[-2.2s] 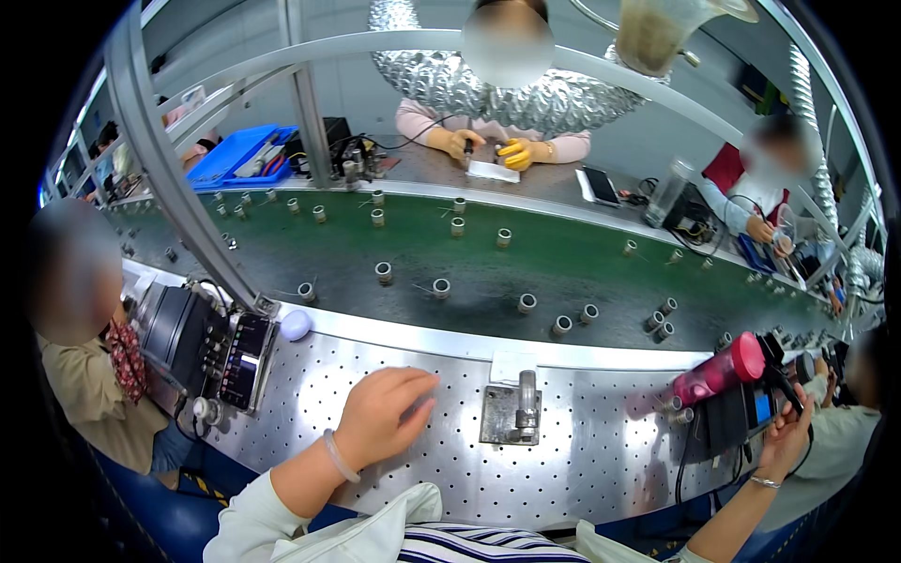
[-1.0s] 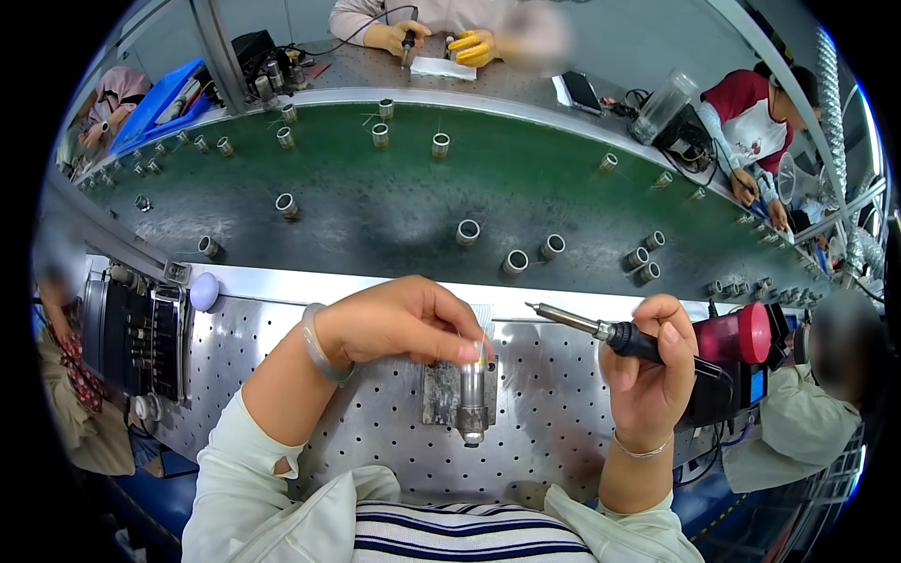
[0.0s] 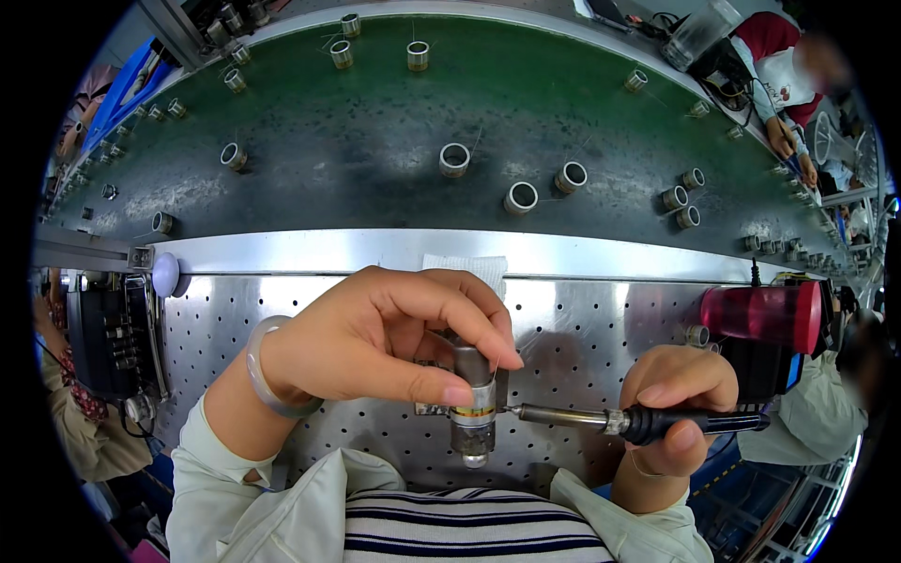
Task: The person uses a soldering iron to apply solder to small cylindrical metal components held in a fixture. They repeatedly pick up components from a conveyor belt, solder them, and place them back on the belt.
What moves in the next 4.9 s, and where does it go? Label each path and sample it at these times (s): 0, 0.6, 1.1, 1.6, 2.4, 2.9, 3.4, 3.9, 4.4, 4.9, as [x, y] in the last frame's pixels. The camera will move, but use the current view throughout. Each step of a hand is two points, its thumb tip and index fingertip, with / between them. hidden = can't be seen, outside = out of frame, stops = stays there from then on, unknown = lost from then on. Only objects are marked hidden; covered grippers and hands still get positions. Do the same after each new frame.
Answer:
soldering iron: [636, 424] [624, 436] [619, 437] [618, 436] [622, 435] [621, 438] [673, 400] [683, 301] [669, 313] [646, 418]
small metal cylinder with wire leads: [476, 403] [480, 401] [481, 402] [482, 402] [483, 403] [485, 401] [488, 400] [491, 402] [491, 402] [499, 396]
left hand: [462, 409]/[505, 357] [458, 424]/[467, 398] [457, 427]/[461, 408] unknown
right hand: [668, 443]/[656, 390] [633, 450]/[640, 412] [617, 465]/[634, 420] [614, 474]/[633, 426] [614, 472]/[633, 425] [614, 471]/[629, 429] [695, 417]/[691, 378] [711, 297]/[695, 297] [698, 315]/[680, 295] [657, 421]/[658, 390]

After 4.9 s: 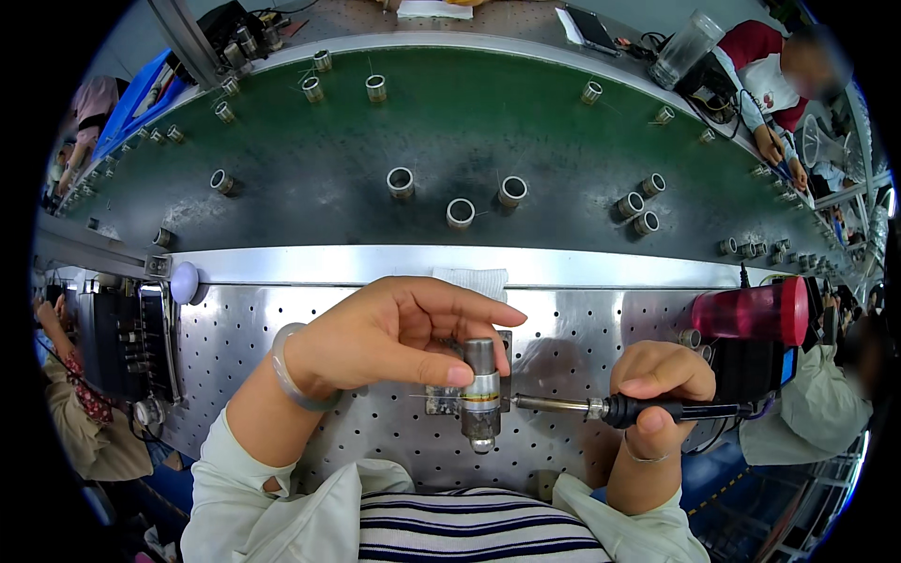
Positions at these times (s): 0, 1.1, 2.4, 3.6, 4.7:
soldering iron: [622, 411] [625, 406] [647, 413] [662, 361] [673, 337]
small metal cylinder with wire leads: [481, 390] [495, 384] [509, 407] stops
left hand: [474, 387]/[515, 316] [479, 393]/[514, 323] [524, 400]/[552, 329] [182, 370]/[120, 345] [189, 389]/[119, 375]
right hand: [633, 414]/[633, 385] [635, 419]/[637, 379] [680, 411]/[662, 383] [694, 354]/[675, 350] [694, 331]/[676, 327]

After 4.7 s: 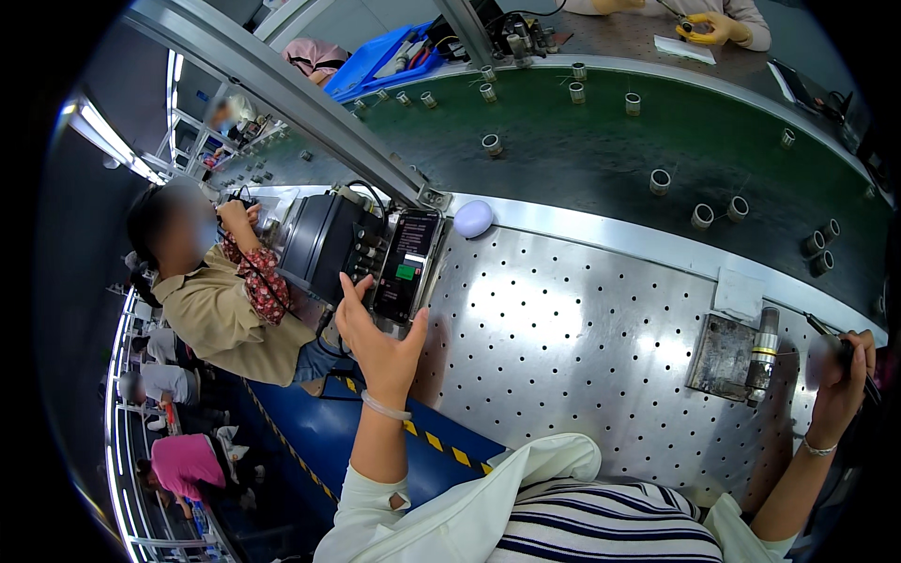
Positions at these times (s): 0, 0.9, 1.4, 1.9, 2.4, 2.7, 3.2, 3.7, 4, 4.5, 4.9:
soldering iron: [845, 352] [844, 353] [844, 353] [843, 357] [849, 363] [847, 362] [837, 380] [826, 385] stops
left hand: [421, 314]/[344, 274] [421, 323]/[350, 286] [426, 317]/[347, 273] [441, 268]/[365, 205] [496, 279]/[427, 193] [688, 304]/[697, 249] [760, 348]/[766, 307] [760, 347]/[768, 304] [756, 359]/[770, 307] [760, 352]/[774, 304] [761, 352]/[774, 301]
right hand: [858, 347]/[847, 343] [858, 348]/[847, 343] [857, 348]/[847, 345] [858, 351]/[850, 348] [864, 357]/[854, 355] [870, 360]/[855, 346] [847, 383]/[847, 361] [828, 395]/[834, 367] [827, 402]/[836, 369] [822, 414]/[833, 376] [823, 409]/[834, 376]

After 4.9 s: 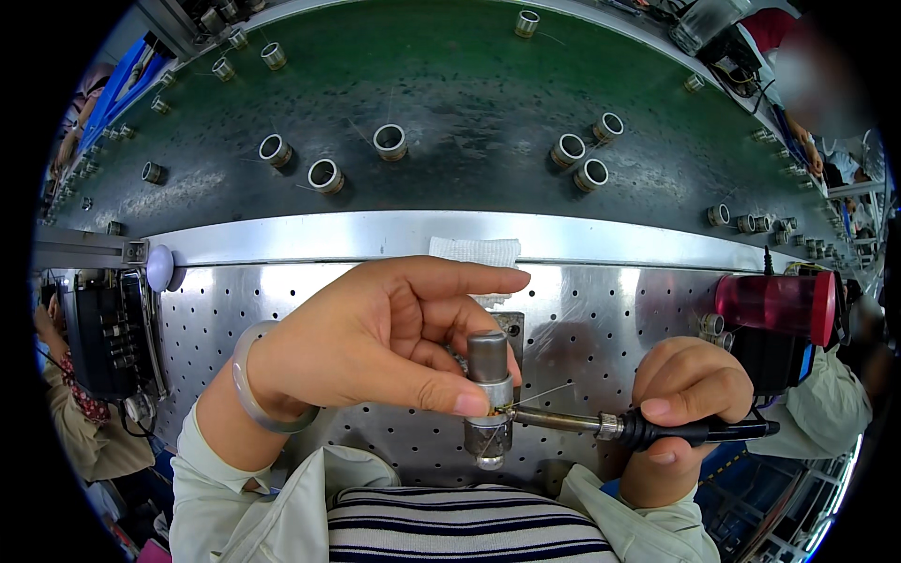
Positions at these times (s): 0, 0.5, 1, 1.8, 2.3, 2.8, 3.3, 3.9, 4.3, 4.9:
soldering iron: [638, 428] [643, 425] [643, 425] [696, 395] [706, 385] [705, 371] [704, 373] [680, 415] [656, 418] [661, 416]
small metal cylinder with wire leads: [490, 398] [493, 395] [498, 396] [507, 394] [318, 127] [180, 132] stops
small metal cylinder with wire leads: [275, 151] [275, 151] [275, 151] [275, 151] [275, 151] [275, 151] [468, 275] [513, 396] [518, 391] [524, 390]
left hand: [476, 405]/[522, 286] [484, 414]/[517, 281] [489, 416]/[518, 280] [489, 389]/[537, 273] [315, 130]/[318, 79] [246, 156]/[247, 111] [458, 306]/[480, 243] [501, 390]/[548, 302] [498, 411]/[514, 379] [494, 426]/[504, 397]
right hand: [631, 460]/[652, 408] [639, 457]/[658, 406] [638, 458]/[659, 407] [721, 408]/[715, 364] [738, 388]/[719, 358] [736, 371]/[717, 348] [738, 373]/[714, 350] [699, 416]/[697, 384] [662, 427]/[672, 389] [662, 429]/[677, 385]

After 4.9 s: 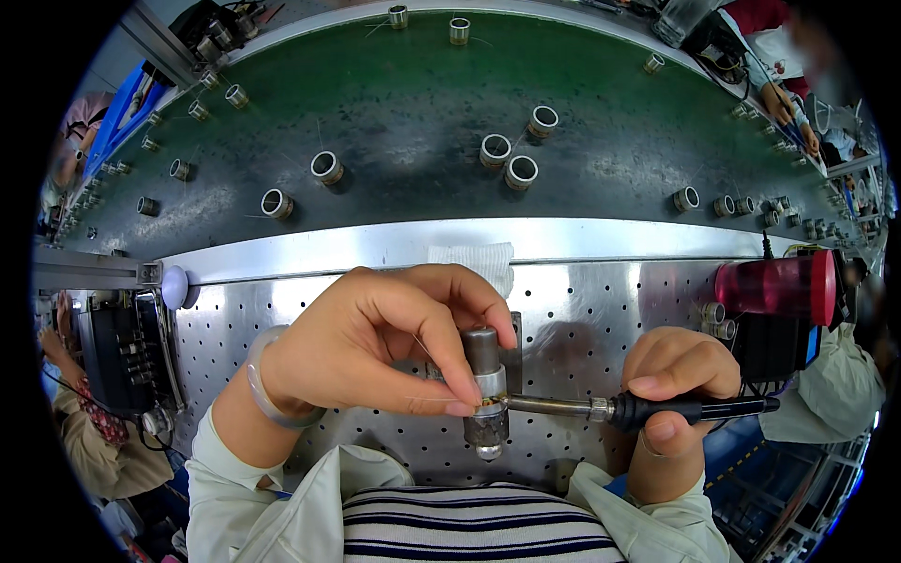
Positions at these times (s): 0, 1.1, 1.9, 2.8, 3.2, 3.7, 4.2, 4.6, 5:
soldering iron: [628, 411] [638, 421] [650, 396] [657, 404] [659, 406] [662, 404] [662, 401] [686, 388] [711, 353]
small metal cylinder with wire leads: [487, 388] [499, 389] [510, 387] [520, 383] [526, 382] [530, 380] [530, 380] [533, 380] [403, 150]
left hand: [461, 421]/[465, 394] [490, 405]/[529, 296] [495, 394]/[529, 281] [503, 388]/[537, 271] [511, 391]/[540, 271] [521, 392]/[540, 271] [529, 394]/[545, 275] [529, 394]/[550, 272] [400, 163]/[399, 96]
right hand: [630, 424]/[641, 380] [632, 445]/[651, 400] [657, 412]/[665, 368] [654, 423]/[671, 387] [657, 430]/[673, 390] [660, 426]/[675, 386] [661, 424]/[675, 380] [693, 398]/[696, 361] [743, 356]/[723, 335]

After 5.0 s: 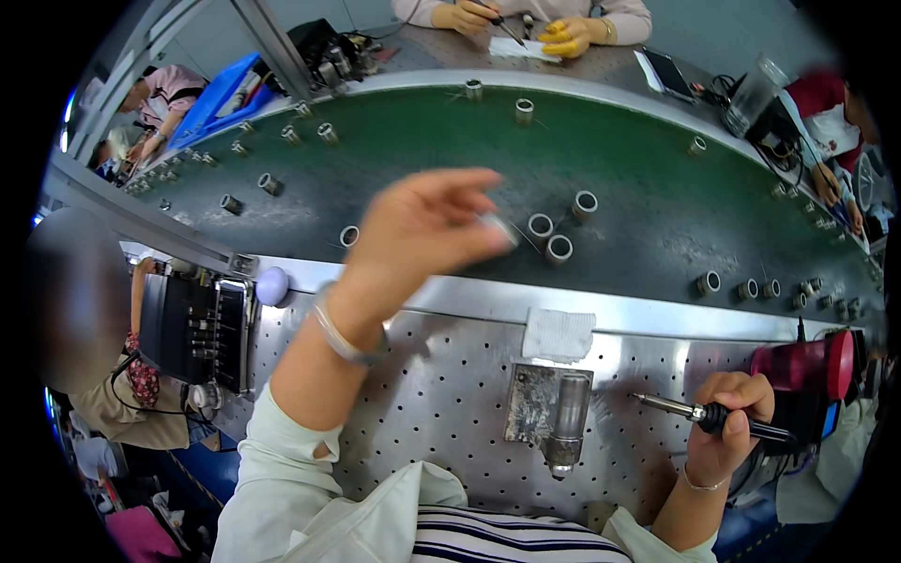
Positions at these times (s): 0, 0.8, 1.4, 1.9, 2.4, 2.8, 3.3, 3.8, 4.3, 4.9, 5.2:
soldering iron: [711, 417] [699, 414] [686, 428] [679, 422] [651, 411] [661, 419] [672, 415] [672, 413] [685, 447] stops
small metal cylinder with wire leads: [496, 232] [317, 169] stops
small metal cylinder with wire leads: [435, 234] [429, 229] [578, 419] [581, 424] [612, 428] [603, 421] [600, 416] [611, 421] [587, 418] [597, 415] [600, 416]
left hand: [491, 241]/[493, 182] [427, 238]/[413, 216] [543, 426]/[591, 312] [541, 420]/[586, 340] [563, 417]/[580, 340] [549, 409]/[571, 349] [545, 405]/[564, 350] [551, 405]/[574, 349] [564, 419]/[592, 371] [575, 429]/[586, 405] [572, 436]/[580, 415]
right hand: [735, 420]/[725, 403] [723, 410]/[713, 395] [704, 425]/[703, 408] [683, 416]/[681, 407] [655, 404]/[654, 397] [661, 420]/[662, 407] [675, 408]/[672, 400] [673, 414]/[674, 395] [690, 449]/[696, 426] [684, 452]/[696, 424] [683, 456]/[697, 428]

